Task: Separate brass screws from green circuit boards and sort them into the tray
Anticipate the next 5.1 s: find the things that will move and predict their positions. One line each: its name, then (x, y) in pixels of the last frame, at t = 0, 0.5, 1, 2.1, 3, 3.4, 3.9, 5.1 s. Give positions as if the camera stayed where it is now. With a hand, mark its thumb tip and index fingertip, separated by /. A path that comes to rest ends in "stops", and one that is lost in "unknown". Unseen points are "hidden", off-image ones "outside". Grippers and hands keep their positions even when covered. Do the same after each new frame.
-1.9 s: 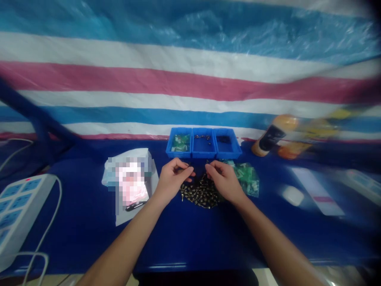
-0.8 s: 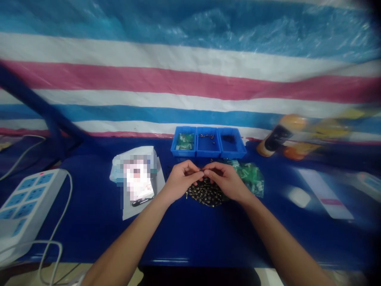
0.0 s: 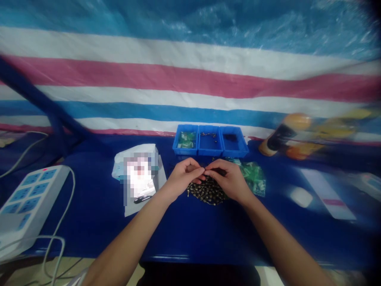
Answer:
small dark screw: (204, 171) (204, 169) (227, 155) hidden hidden hidden hidden hidden
left hand: (205, 169)/(200, 171) (204, 169)/(197, 170) (202, 166)/(197, 169) (201, 165)/(202, 164) (200, 169)/(203, 168) (202, 170)/(204, 164) (193, 165)/(197, 162) (202, 172)/(204, 165)
right hand: (207, 171)/(205, 171) (208, 169)/(206, 171) (227, 152)/(226, 157) (208, 168)/(206, 173) (207, 171)/(207, 174) (210, 165)/(213, 175) (223, 156)/(224, 162) (215, 169)/(209, 171)

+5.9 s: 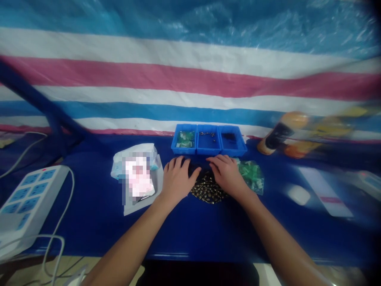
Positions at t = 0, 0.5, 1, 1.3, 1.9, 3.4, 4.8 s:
left hand: (199, 169)/(192, 160) (202, 172)/(194, 162) (213, 182)/(207, 170) (210, 179)/(206, 169) (206, 173)/(206, 169) (201, 166)/(202, 165) (189, 171)/(194, 169)
right hand: (213, 164)/(206, 161) (216, 162)/(208, 157) (223, 159)/(213, 154) (222, 157)/(216, 151) (210, 166)/(208, 155) (228, 149)/(226, 159) (218, 156)/(220, 160)

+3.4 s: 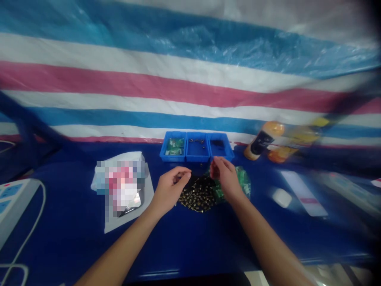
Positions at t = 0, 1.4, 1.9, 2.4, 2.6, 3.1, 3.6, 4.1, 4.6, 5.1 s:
small dark screw: hidden hidden hidden (193, 174) (206, 165) (202, 166) stops
left hand: (189, 174)/(191, 172) (179, 179)/(184, 177) (181, 174)/(187, 171) (187, 175)/(188, 172) (185, 172)/(186, 173) (176, 172)/(180, 168) (183, 174)/(186, 166) (187, 177)/(190, 177) (183, 178)/(187, 180) (184, 178)/(186, 179)
right hand: (215, 156)/(214, 166) (206, 163)/(209, 167) (197, 173)/(196, 175) (195, 173)/(198, 183) (207, 161)/(210, 172) (203, 165)/(205, 171) (203, 165)/(204, 170) stops

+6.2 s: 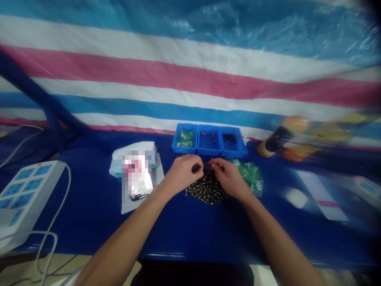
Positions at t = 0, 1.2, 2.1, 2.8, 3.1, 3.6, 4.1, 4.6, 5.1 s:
small dark screw: (207, 164) (223, 154) hidden hidden hidden hidden hidden hidden hidden
left hand: (200, 168)/(202, 169) (201, 168)/(203, 169) (204, 170)/(206, 172) (207, 170)/(206, 168) (209, 170)/(205, 168) (207, 169)/(204, 167) (206, 167)/(202, 164) (207, 167)/(204, 164) (206, 164)/(203, 161)
right hand: (214, 165)/(207, 165) (224, 153)/(231, 166) (211, 167)/(208, 170) (211, 164)/(208, 167) (212, 163)/(208, 165) (220, 157)/(225, 169) (225, 154)/(223, 155) (210, 166)/(208, 167) (215, 160)/(217, 165)

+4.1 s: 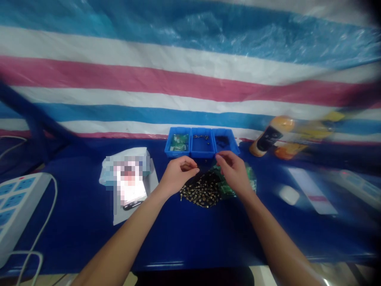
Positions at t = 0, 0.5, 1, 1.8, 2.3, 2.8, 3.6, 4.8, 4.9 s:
left hand: (199, 170)/(196, 168) (201, 170)/(197, 168) (199, 167)/(196, 165) (200, 168)/(197, 165) (199, 166)/(195, 164) (198, 166)/(196, 164) (199, 165)/(199, 166) (187, 178)/(184, 164) (189, 178)/(185, 166)
right hand: (217, 156)/(216, 157) (203, 169)/(202, 170) (208, 163)/(211, 168) (201, 173)/(202, 169) (205, 166)/(206, 173) (219, 154)/(221, 153) (209, 165)/(213, 176) (218, 162)/(214, 158) (218, 163)/(213, 159)

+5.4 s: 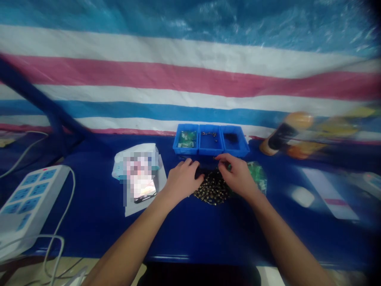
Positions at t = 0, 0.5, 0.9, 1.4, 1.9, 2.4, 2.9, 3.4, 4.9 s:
small dark screw: (214, 158) (214, 158) (214, 159) (214, 159) (214, 158) (214, 159) (210, 165) hidden hidden
left hand: (203, 174)/(200, 167) (194, 164)/(196, 162) (186, 162)/(191, 160) (183, 161)/(185, 159) (179, 162)/(179, 163) (179, 168)/(185, 167) (205, 167)/(210, 169) (203, 162)/(205, 161) (208, 166)/(210, 166)
right hand: (222, 165)/(215, 160) (222, 166)/(215, 160) (222, 164)/(216, 160) (222, 165)/(216, 160) (221, 165)/(215, 161) (221, 166)/(215, 161) (213, 165)/(213, 173) (235, 148)/(233, 152) (216, 160)/(216, 170)

